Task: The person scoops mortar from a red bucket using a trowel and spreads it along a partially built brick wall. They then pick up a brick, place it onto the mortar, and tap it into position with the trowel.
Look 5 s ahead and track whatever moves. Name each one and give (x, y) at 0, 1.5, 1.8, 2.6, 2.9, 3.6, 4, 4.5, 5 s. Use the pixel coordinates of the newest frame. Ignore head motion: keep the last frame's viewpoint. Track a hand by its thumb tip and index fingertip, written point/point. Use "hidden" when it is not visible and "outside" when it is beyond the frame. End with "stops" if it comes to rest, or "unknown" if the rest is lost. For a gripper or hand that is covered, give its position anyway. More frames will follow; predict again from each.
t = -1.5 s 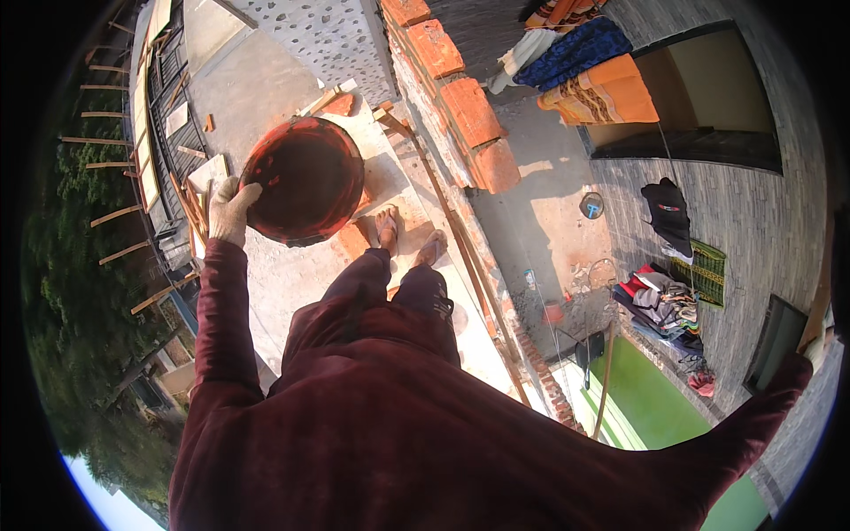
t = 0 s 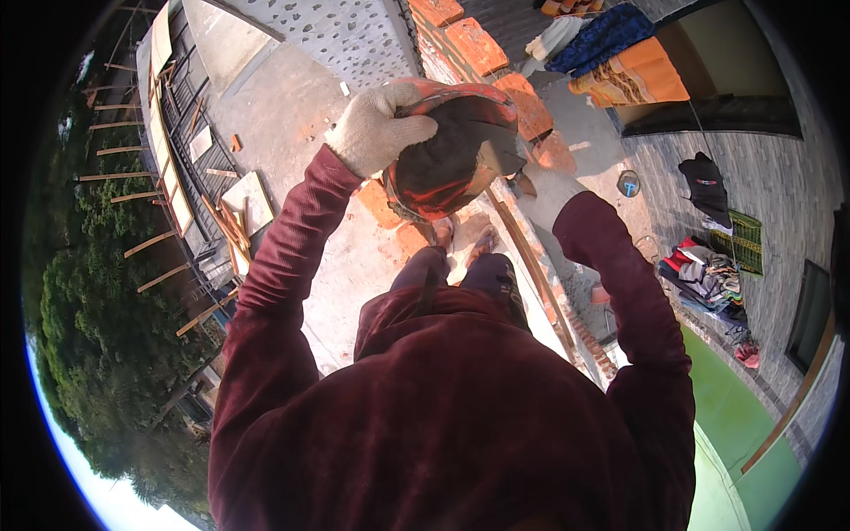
red mortar bucket: (449, 149) (491, 164) (487, 165) (493, 171) (483, 173) (473, 179) (477, 175) (482, 169) (501, 168)
steel trowel with wooden handle: (497, 161) (571, 162) (578, 161) (567, 165) (565, 193) (525, 195) (508, 185) (505, 175) (477, 189)
left hand: (437, 126)/(436, 116) (458, 157)/(461, 161) (456, 161)/(458, 165) (469, 165)/(468, 176) (454, 169)/(456, 181) (447, 167)/(438, 176) (462, 157)/(456, 161) (469, 156)/(457, 155) (470, 153)/(457, 163)
right hand: (522, 194)/(527, 182) (570, 204)/(579, 189) (570, 205)/(580, 197) (583, 189)/(587, 188) (572, 232)/(581, 223) (533, 240)/(543, 233) (523, 233)/(533, 217) (512, 220)/(524, 216) (491, 235)/(496, 230)

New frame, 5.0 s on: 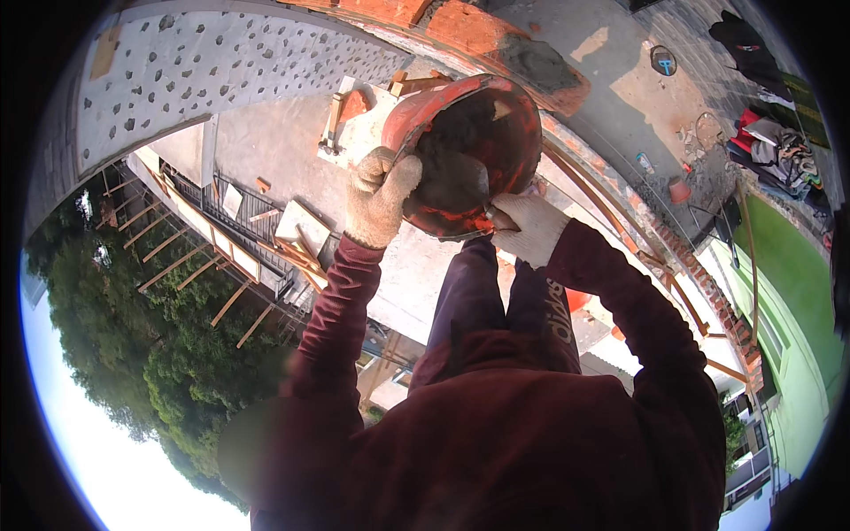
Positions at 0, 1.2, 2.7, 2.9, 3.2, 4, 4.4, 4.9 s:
red mortar bucket: (465, 157) (488, 148) (517, 145) (521, 145) (507, 152) (492, 146) (487, 149) (472, 166)
steel trowel with wooden handle: (461, 183) (605, 111) (607, 111) (615, 120) (620, 185) (590, 134) (542, 143) (507, 168)
left hand: (410, 163)/(406, 181) (435, 158)/(447, 166) (471, 145)/(482, 154) (475, 144)/(487, 157) (460, 155)/(468, 165) (440, 146)/(448, 153) (439, 151)/(448, 153) (430, 153)/(432, 165)
right hand: (501, 235)/(507, 223) (639, 146)/(638, 154) (635, 131)/(644, 138) (645, 148)/(651, 155) (650, 233)/(641, 245) (602, 168)/(577, 167) (548, 175)/(524, 178) (548, 221)/(554, 201)

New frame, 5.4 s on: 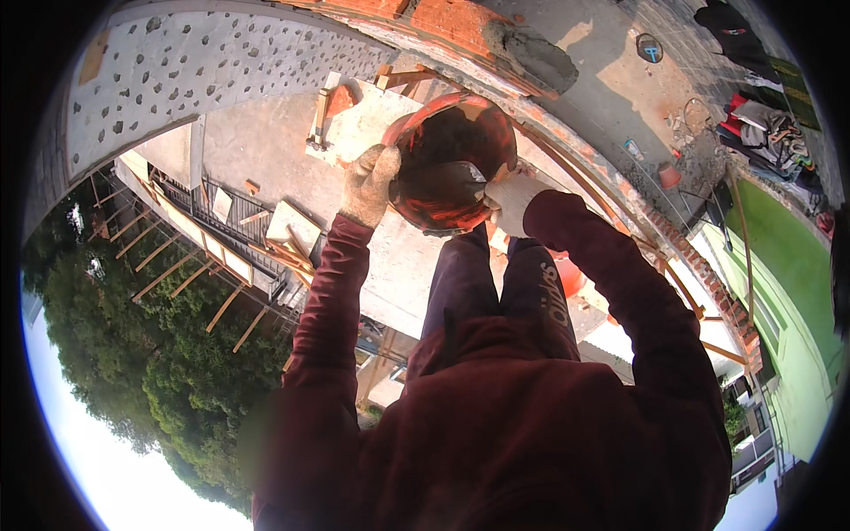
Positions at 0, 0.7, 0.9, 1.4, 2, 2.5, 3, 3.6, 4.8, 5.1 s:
red mortar bucket: (449, 159) (431, 166) (427, 171) (392, 200) (398, 139) (423, 137) (432, 149) (433, 146) (318, 228) (292, 240)
steel trowel with wooden handle: (449, 183) (452, 182) (425, 161) (449, 146) (425, 175) (542, 65) (522, 39) (559, 56) (316, 184) (310, 158)
left hand: (394, 152)/(399, 169) (368, 150)/(373, 171) (355, 149)/(364, 169) (331, 169)/(340, 193) (324, 186)/(339, 180) (369, 166)/(384, 173) (384, 169)/(397, 176) (376, 163)/(391, 171) (205, 233)/(237, 231) (185, 246)/(221, 244)
right hand: (499, 211)/(494, 206) (510, 209)/(501, 189) (492, 196)/(483, 174) (511, 210)/(504, 181) (484, 232)/(491, 222) (566, 106)/(574, 95) (557, 62)/(562, 75) (596, 76)/(606, 86) (445, 198)/(407, 166) (432, 170)/(392, 137)

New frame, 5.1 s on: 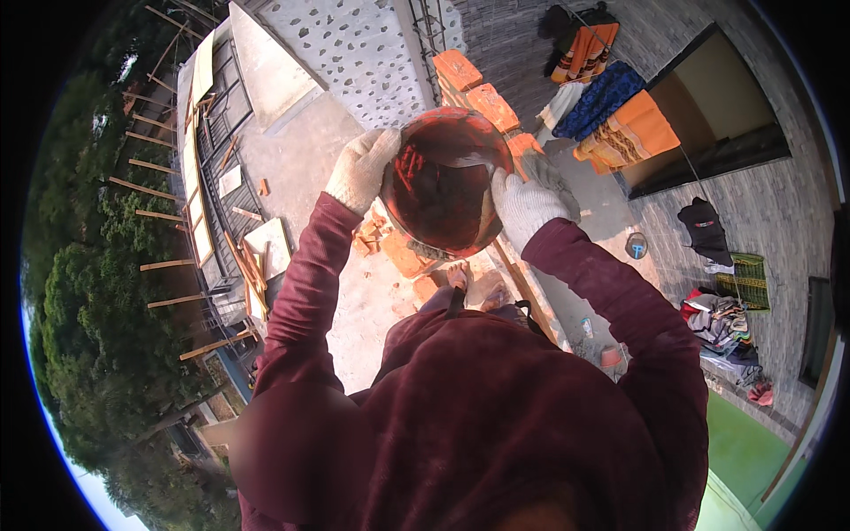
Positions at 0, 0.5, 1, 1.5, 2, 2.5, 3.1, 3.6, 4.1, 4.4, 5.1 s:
red mortar bucket: (446, 182) (442, 179) (441, 202) (474, 182) (460, 194) (458, 195) (458, 184) (458, 164) (449, 156) (455, 155) (460, 182)
steel trowel with wooden handle: (465, 162) (462, 170) (430, 228) (472, 221) (549, 173) (551, 175) (493, 188) (476, 158) (484, 184) (495, 173) (474, 197)
left hand: (392, 131)/(396, 153) (401, 132)/(405, 151) (390, 171)/(394, 188) (413, 189)/(418, 201) (404, 213)/(411, 225) (407, 214)/(412, 225) (400, 155)/(408, 166) (390, 113)/(396, 136) (384, 105)/(391, 129) (395, 108)/(403, 126) (444, 135)/(442, 152)
right hand: (515, 203)/(509, 179) (502, 197)/(503, 181) (470, 274)/(481, 275) (511, 268)/(506, 272) (550, 200)/(559, 195) (567, 191)/(566, 202) (541, 240)/(541, 213) (526, 214)/(518, 178) (542, 215)/(528, 183) (532, 210)/(529, 183) (505, 241)/(505, 226)

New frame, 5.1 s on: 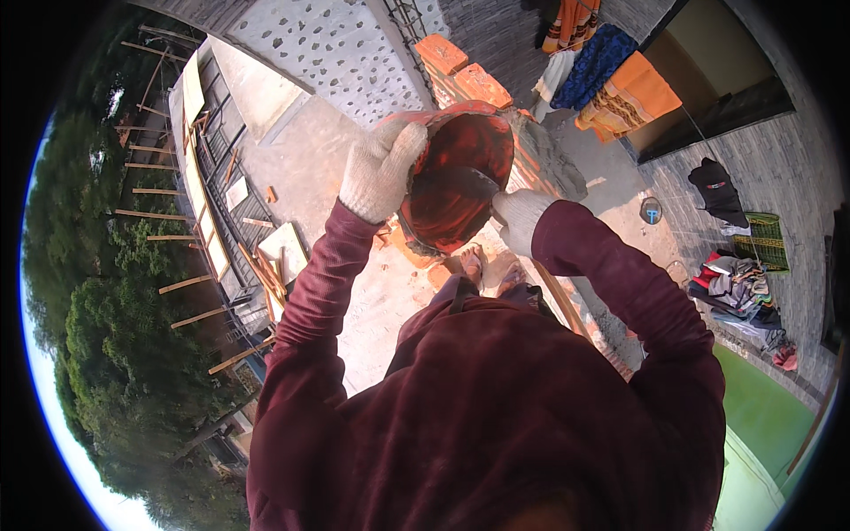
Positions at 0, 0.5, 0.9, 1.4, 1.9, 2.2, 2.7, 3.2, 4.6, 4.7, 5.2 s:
red mortar bucket: (449, 173) (467, 212) (444, 210) (455, 241) (587, 257) (597, 217) stops
steel trowel with wooden handle: (467, 185) (464, 243) (551, 156) (576, 167) (573, 248) (539, 248) (547, 195) (588, 298) (549, 289) stops
left hand: (418, 130)/(422, 146) (420, 199)/(420, 214) (400, 212)/(408, 221) (429, 245)/(431, 251) (535, 299)/(532, 292) (471, 322)/(465, 302) (467, 341)/(463, 318) (473, 325)/(463, 307) (444, 225)/(414, 245) (444, 226)/(414, 244) (451, 237)/(422, 250)
right hand: (505, 226)/(504, 210) (516, 283)/(498, 277) (569, 210)/(560, 196) (571, 220)/(580, 213) (550, 310)/(557, 295) (535, 282)/(540, 286) (542, 229)/(551, 225) (592, 314)/(603, 308) (544, 311)/(549, 311) stops

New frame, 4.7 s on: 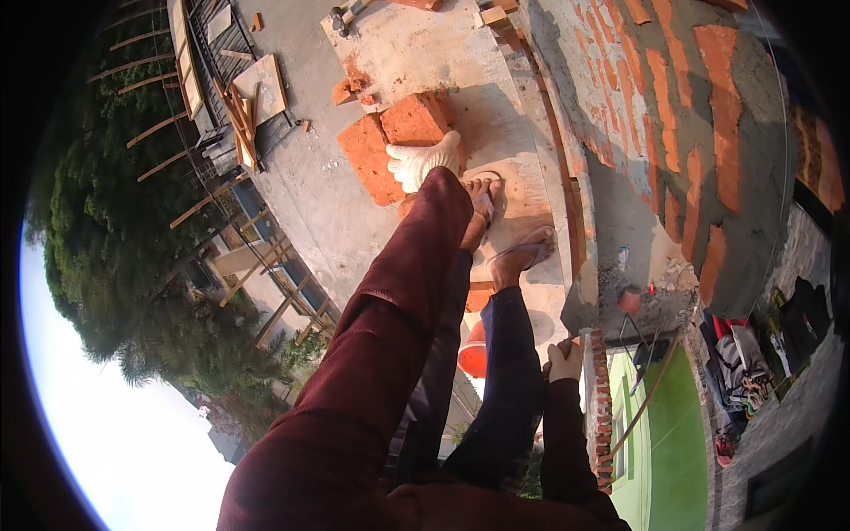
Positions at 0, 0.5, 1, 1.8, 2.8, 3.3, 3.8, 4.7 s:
steel trowel with wooden handle: (575, 313) (582, 311) (582, 321) (721, 405) (656, 439) (563, 385) (564, 372) (583, 372)
red clay brick: (416, 122) (420, 128) (429, 117) outside (810, 382) (775, 350) (773, 347) (770, 341)
left hand: (454, 137)/(389, 152) (462, 158)/(402, 164) (471, 130)/(407, 144) (452, 461)/(515, 406) unknown
right hand: (552, 346)/(559, 347) (551, 353)/(555, 351) (550, 363)/(557, 365) (583, 493)/(622, 432) (594, 449)/(589, 439) (499, 406)/(496, 410) (498, 399)/(493, 401) (516, 400)/(513, 404)

